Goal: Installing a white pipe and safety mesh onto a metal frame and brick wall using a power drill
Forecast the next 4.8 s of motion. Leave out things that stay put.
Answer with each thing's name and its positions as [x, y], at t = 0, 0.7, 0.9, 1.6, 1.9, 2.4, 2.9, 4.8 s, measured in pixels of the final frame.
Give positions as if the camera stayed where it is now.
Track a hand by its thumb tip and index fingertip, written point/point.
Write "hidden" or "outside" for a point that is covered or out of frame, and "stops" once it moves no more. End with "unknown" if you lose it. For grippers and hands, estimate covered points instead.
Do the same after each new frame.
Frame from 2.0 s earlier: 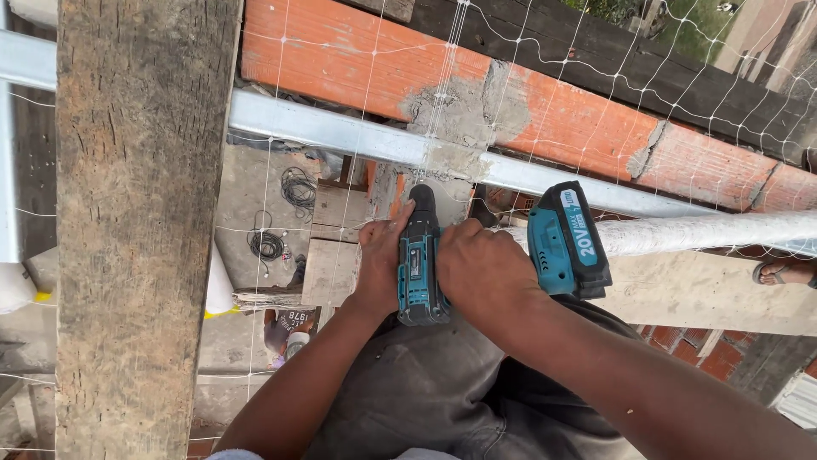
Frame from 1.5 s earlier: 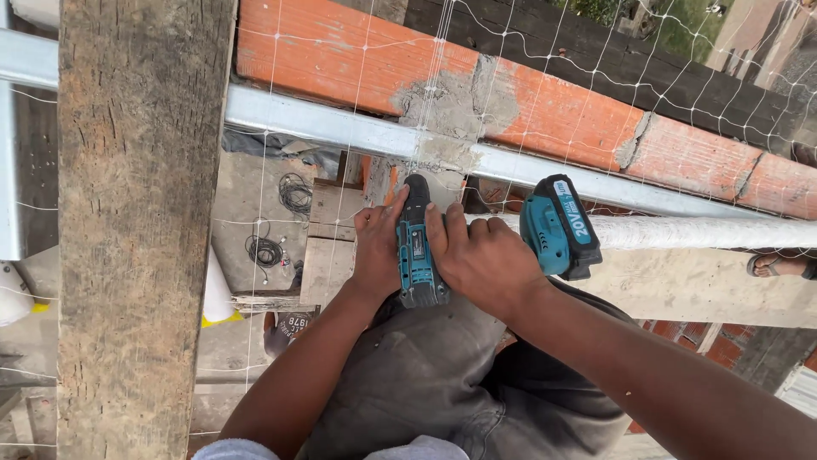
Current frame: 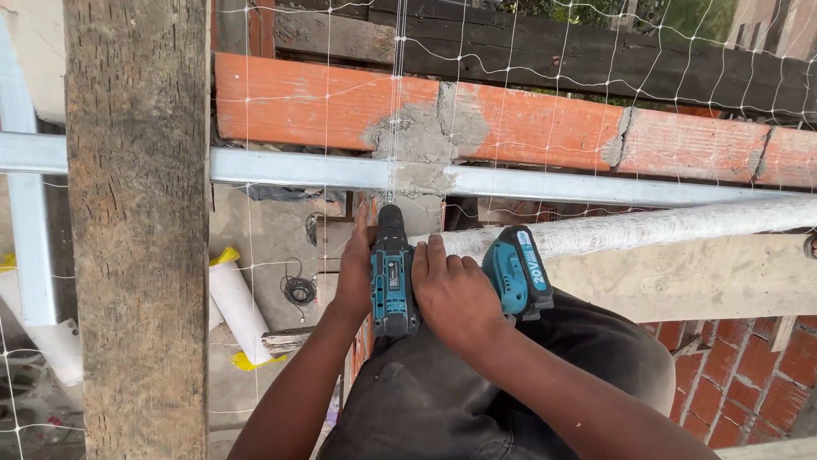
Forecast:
teal cordless power drill: [453, 275] [453, 277] [452, 275] [452, 273] [452, 272] [452, 272] [445, 276] outside
long white roll of safety mesh: [638, 229] [638, 229] [638, 229] [638, 229] [638, 229] [638, 229] [638, 229] [799, 283]
left hand: [373, 208]/[387, 208] [419, 359]/[373, 259] [425, 334]/[370, 263] [426, 329]/[373, 254] [427, 329]/[372, 253] [428, 326]/[374, 252] [401, 338]/[355, 259] [430, 254]/[428, 212]
right hand: [433, 278]/[422, 244] [426, 277]/[418, 241] [425, 274]/[418, 239] [424, 274]/[417, 237] [424, 274]/[417, 237] [422, 272]/[415, 236] [420, 280]/[415, 235] outside

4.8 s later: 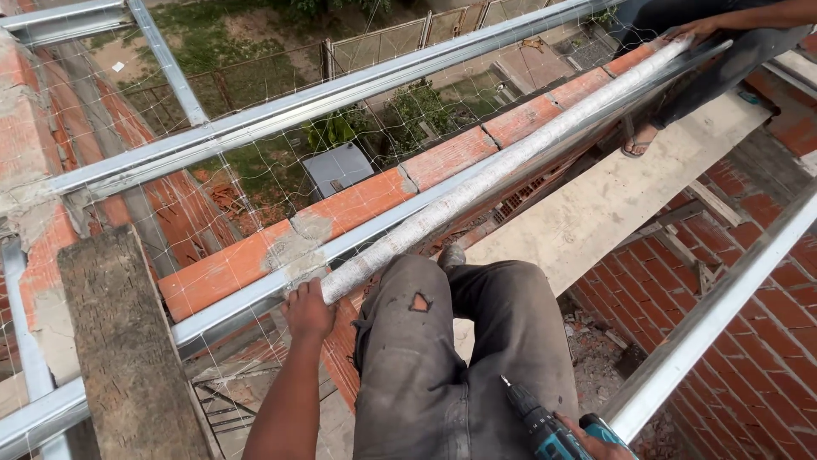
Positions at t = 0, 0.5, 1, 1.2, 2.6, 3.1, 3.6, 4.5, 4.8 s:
teal cordless power drill: [562, 437] [589, 431] [623, 422] [615, 408] hidden hidden [613, 383] [589, 220] [584, 187]
long white roll of safety mesh: [504, 166] [508, 162] [503, 162] [506, 165] [487, 207] [503, 209] [547, 181] [600, 167] [594, 170]
left hand: [334, 305]/[316, 282] [335, 305]/[317, 281] [337, 300]/[312, 280] [338, 313]/[318, 287] [359, 328]/[343, 302] unknown

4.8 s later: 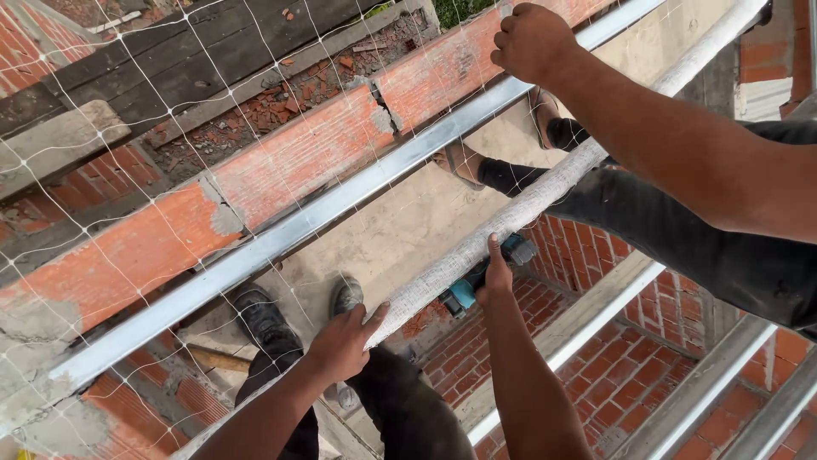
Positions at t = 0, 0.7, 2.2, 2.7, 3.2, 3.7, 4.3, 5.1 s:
teal cordless power drill: [479, 277] [490, 252] [468, 384] [395, 302] [376, 264] [369, 247] stops
long white roll of safety mesh: [504, 227] [475, 231] [426, 242] [398, 266] [397, 273] [439, 242] [455, 248] [455, 245]
left hand: [363, 352]/[386, 303] [377, 336]/[397, 292] [360, 301]/[381, 272] [365, 298]/[383, 271] [367, 307]/[381, 276] [376, 302]/[392, 270] [380, 317]/[370, 281] [389, 315]/[376, 277]
right hand: [492, 234]/[487, 255] [501, 219]/[480, 225] [437, 317]/[439, 306] [396, 303]/[386, 286] [392, 275]/[384, 261] [505, 164]/[494, 164] [527, 183]/[518, 174] [543, 159]/[542, 156]

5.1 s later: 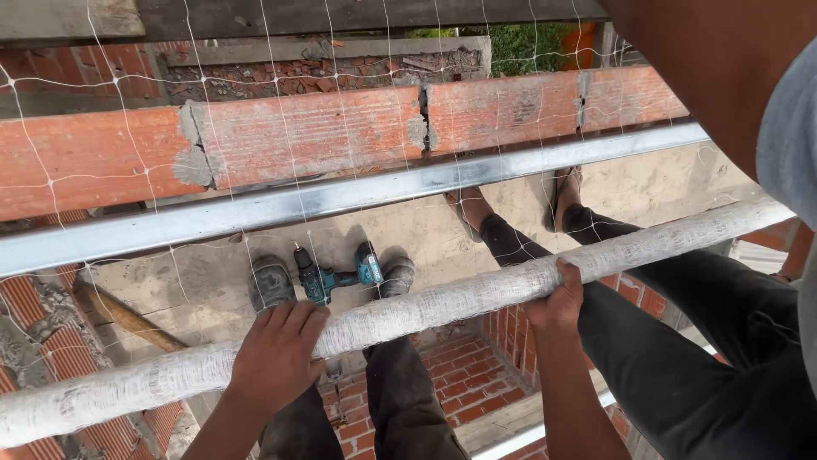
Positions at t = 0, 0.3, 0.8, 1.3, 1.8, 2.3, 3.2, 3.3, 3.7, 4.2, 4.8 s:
long white roll of safety mesh: [428, 309] [436, 318] [434, 312] [430, 285] [394, 269] [386, 252] [362, 222] [366, 222] [369, 223] [365, 211] [370, 206]
left hand: [322, 363]/[325, 315] [345, 375]/[333, 322] [316, 385]/[317, 314] [316, 315]/[333, 286] [314, 312]/[323, 281] [307, 284]/[305, 252] [296, 261]/[296, 196] [296, 262]/[305, 180] [298, 264]/[312, 177] [288, 259]/[303, 181] [300, 252]/[298, 189]
right hand: [560, 259]/[559, 254] [579, 258]/[574, 257] [581, 270]/[572, 252] [576, 228]/[571, 239] [443, 294]/[447, 233] [469, 251]/[446, 220] [440, 228]/[429, 189] [442, 224]/[428, 190] [442, 228]/[432, 193] [442, 218]/[429, 183] [434, 203]/[420, 175]

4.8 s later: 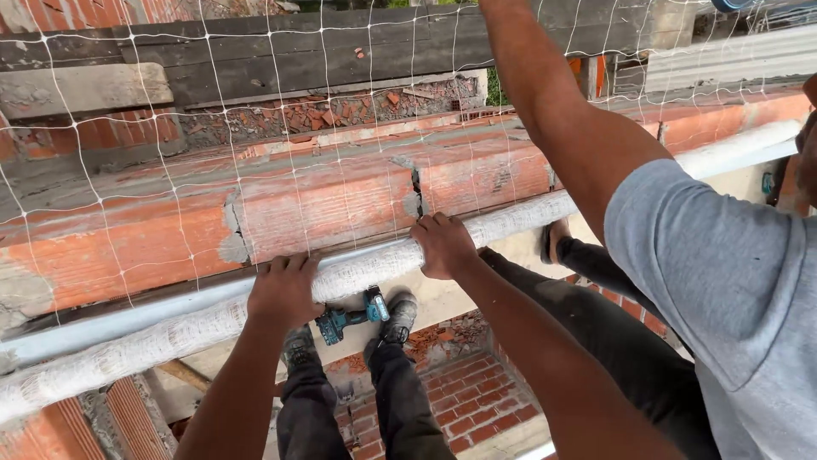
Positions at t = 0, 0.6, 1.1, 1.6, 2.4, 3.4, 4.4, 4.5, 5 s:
long white roll of safety mesh: [377, 266] [384, 260] [385, 259] [379, 260] [385, 258] [476, 229] [443, 239] [440, 238] [456, 298]
left hand: [322, 307]/[318, 255] [326, 303]/[318, 256] [327, 301]/[318, 255] [326, 300]/[318, 254] [327, 300]/[319, 253] [325, 311]/[316, 252] [329, 302]/[321, 248] [329, 299]/[321, 250] [344, 346]/[349, 312]
right hand: [429, 259]/[417, 237] [431, 254]/[418, 235] [430, 253]/[418, 236] [430, 251]/[419, 235] [430, 252]/[419, 235] [433, 256]/[419, 234] [433, 250]/[421, 228] [434, 249]/[425, 231] [467, 298]/[459, 287]

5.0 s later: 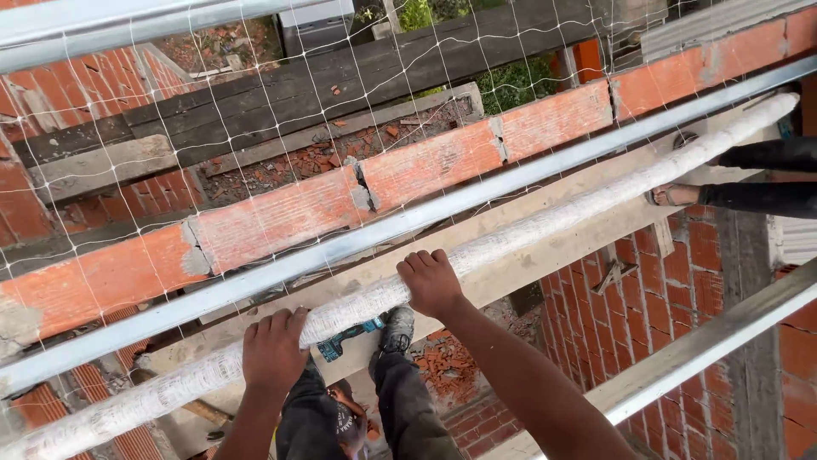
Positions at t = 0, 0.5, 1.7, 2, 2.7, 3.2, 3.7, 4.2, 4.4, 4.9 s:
long white roll of safety mesh: [408, 284] [456, 271] [434, 314] [432, 328] [461, 348] [436, 373] [372, 420] [334, 455] [331, 434] [306, 424]
left hand: [305, 348]/[301, 312] [315, 361]/[311, 314] [345, 378]/[338, 337] [362, 404]/[353, 357] [414, 413]/[409, 404] [379, 417]/[390, 378] [368, 448]/[372, 406] outside outside outside/[199, 446]
right hand: [419, 281]/[407, 271] [421, 290]/[411, 284] [562, 264]/[538, 252] [568, 275]/[539, 263] [578, 299]/[546, 287] [563, 307]/[546, 300] [440, 371]/[432, 372] [440, 384]/[443, 375] [401, 424]/[403, 396] [334, 334]/[325, 322]

